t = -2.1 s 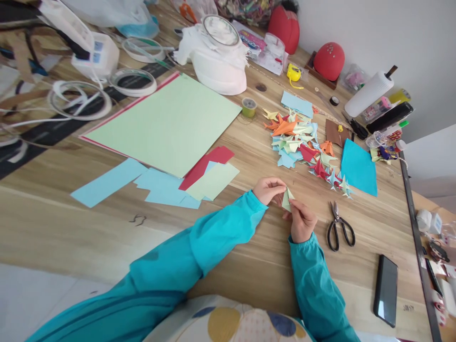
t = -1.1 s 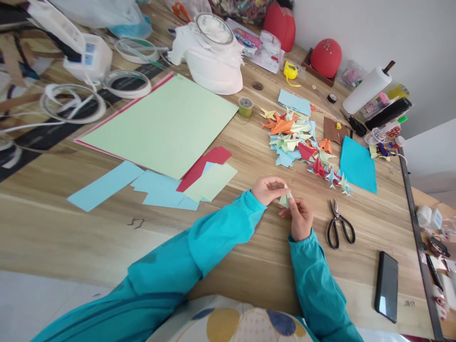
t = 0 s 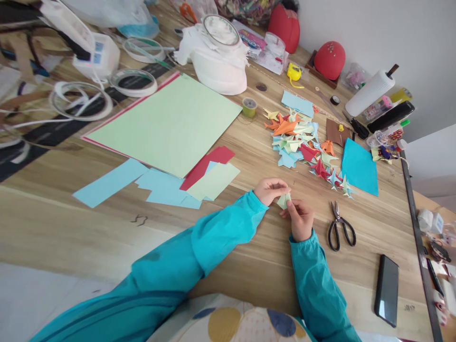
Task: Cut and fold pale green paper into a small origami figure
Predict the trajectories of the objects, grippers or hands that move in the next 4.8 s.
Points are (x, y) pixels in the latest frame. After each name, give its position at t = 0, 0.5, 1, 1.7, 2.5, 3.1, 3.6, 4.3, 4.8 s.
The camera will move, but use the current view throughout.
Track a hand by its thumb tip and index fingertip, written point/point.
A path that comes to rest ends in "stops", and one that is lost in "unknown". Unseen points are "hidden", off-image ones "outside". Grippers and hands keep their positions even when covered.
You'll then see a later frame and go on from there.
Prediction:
left hand: (293, 189)/(288, 189) (294, 191)/(290, 196) (297, 197)/(292, 196) (296, 200)/(292, 196) (297, 197)/(284, 201) (295, 193)/(284, 201) (295, 195)/(285, 202) (296, 197)/(284, 202) (293, 189)/(289, 199)

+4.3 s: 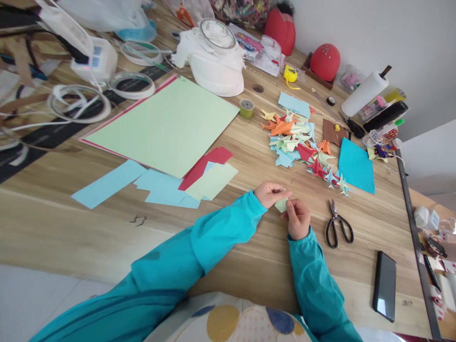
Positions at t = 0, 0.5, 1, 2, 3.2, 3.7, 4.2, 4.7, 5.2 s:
small folded pale green paper: (281, 204) (279, 203) (282, 202) (286, 197) (277, 252) (278, 259) (275, 258) (276, 265) (275, 255)
left hand: (294, 195)/(282, 201) (290, 187)/(286, 197) (294, 197)/(285, 199) (292, 196)/(287, 197) (274, 257)/(261, 258) (274, 258)/(264, 260) (272, 259)/(263, 258) (275, 265)/(265, 264) (267, 253)/(258, 254)
right hand: (288, 202)/(285, 209) (286, 203)/(283, 209) (289, 202)/(285, 206) (287, 203)/(287, 201) (284, 261)/(276, 260) (287, 263)/(285, 267) (282, 260)/(276, 259) (285, 267)/(277, 270) (291, 263)/(298, 267)

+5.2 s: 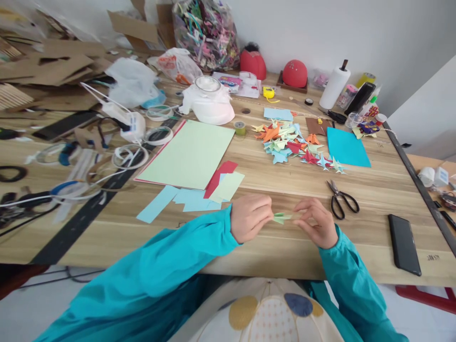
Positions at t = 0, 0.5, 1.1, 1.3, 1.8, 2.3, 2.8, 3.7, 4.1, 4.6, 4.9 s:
small folded pale green paper: (281, 219) (281, 221) (279, 218) (276, 217) (284, 212) (285, 193) (291, 191) (287, 192) (286, 191) (286, 195) (283, 197)
left hand: (272, 215)/(268, 221) (279, 220)/(275, 224) (276, 223)/(279, 215) (278, 221)/(277, 213) (280, 215)/(273, 221) (285, 201)/(281, 210) (291, 202)/(288, 208) (290, 200)/(287, 207) (292, 198)/(286, 209) (284, 195)/(281, 192) (282, 193)/(279, 192)
right hand: (295, 223)/(300, 223) (288, 222)/(284, 224) (289, 219)/(285, 221) (285, 221)/(281, 222) (281, 218)/(286, 221) (285, 196)/(285, 204) (290, 187)/(289, 201) (288, 190)/(292, 206) (290, 187)/(292, 203) (285, 195)/(285, 195) (284, 195)/(286, 194)

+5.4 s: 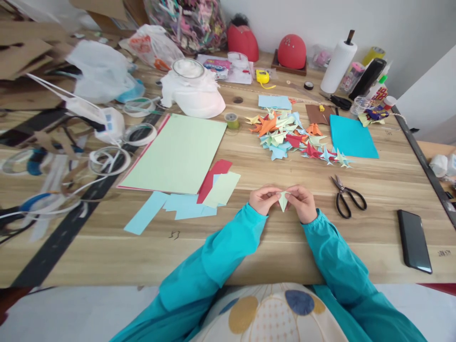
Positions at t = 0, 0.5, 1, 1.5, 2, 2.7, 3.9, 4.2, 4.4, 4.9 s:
left hand: (283, 195)/(282, 192) (282, 193)/(281, 190) (281, 191)/(280, 189) (287, 198)/(281, 193) (285, 194)/(282, 195) (285, 196)/(284, 197) (290, 201)/(286, 200) (291, 207)/(286, 210) (291, 210)/(288, 213) (287, 201)/(286, 208)
right hand: (287, 196)/(286, 193) (288, 194)/(289, 191) (288, 196)/(287, 197) (288, 194)/(288, 194) (286, 195)/(286, 195) (288, 194)/(287, 199) (290, 193)/(289, 205) stops

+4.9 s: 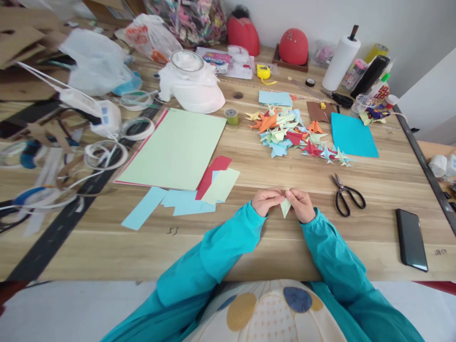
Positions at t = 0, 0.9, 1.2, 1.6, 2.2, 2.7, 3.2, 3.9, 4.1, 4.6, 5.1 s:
small folded pale green paper: (286, 205) (280, 193) (284, 195) stops
left hand: (286, 198)/(285, 206) (286, 199)/(284, 185) (290, 205)/(285, 189) (288, 200)/(282, 196) (290, 204)/(281, 205) (287, 199)/(282, 190) (287, 199)/(285, 193) (284, 199)/(280, 200) (282, 197)/(282, 197) (279, 192)/(280, 190) (283, 198)/(286, 191)
right hand: (287, 192)/(288, 206) (284, 197)/(288, 186) (290, 189)/(291, 194) (291, 189)/(290, 194) (291, 192)/(293, 195) (290, 189)/(290, 200) (290, 188)/(291, 199) (287, 191)/(289, 199) (286, 193)/(288, 198) (292, 191)/(291, 187) (290, 194)/(285, 193)

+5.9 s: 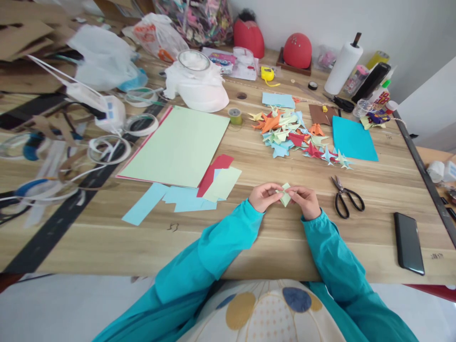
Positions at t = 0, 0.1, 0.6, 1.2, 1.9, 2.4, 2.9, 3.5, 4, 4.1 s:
right hand: (289, 193)/(286, 192) (290, 192)/(287, 192) (292, 190)/(288, 191) (288, 195)/(285, 193) (284, 200)/(282, 191) (287, 196)/(290, 182) (286, 196)/(285, 191) stops

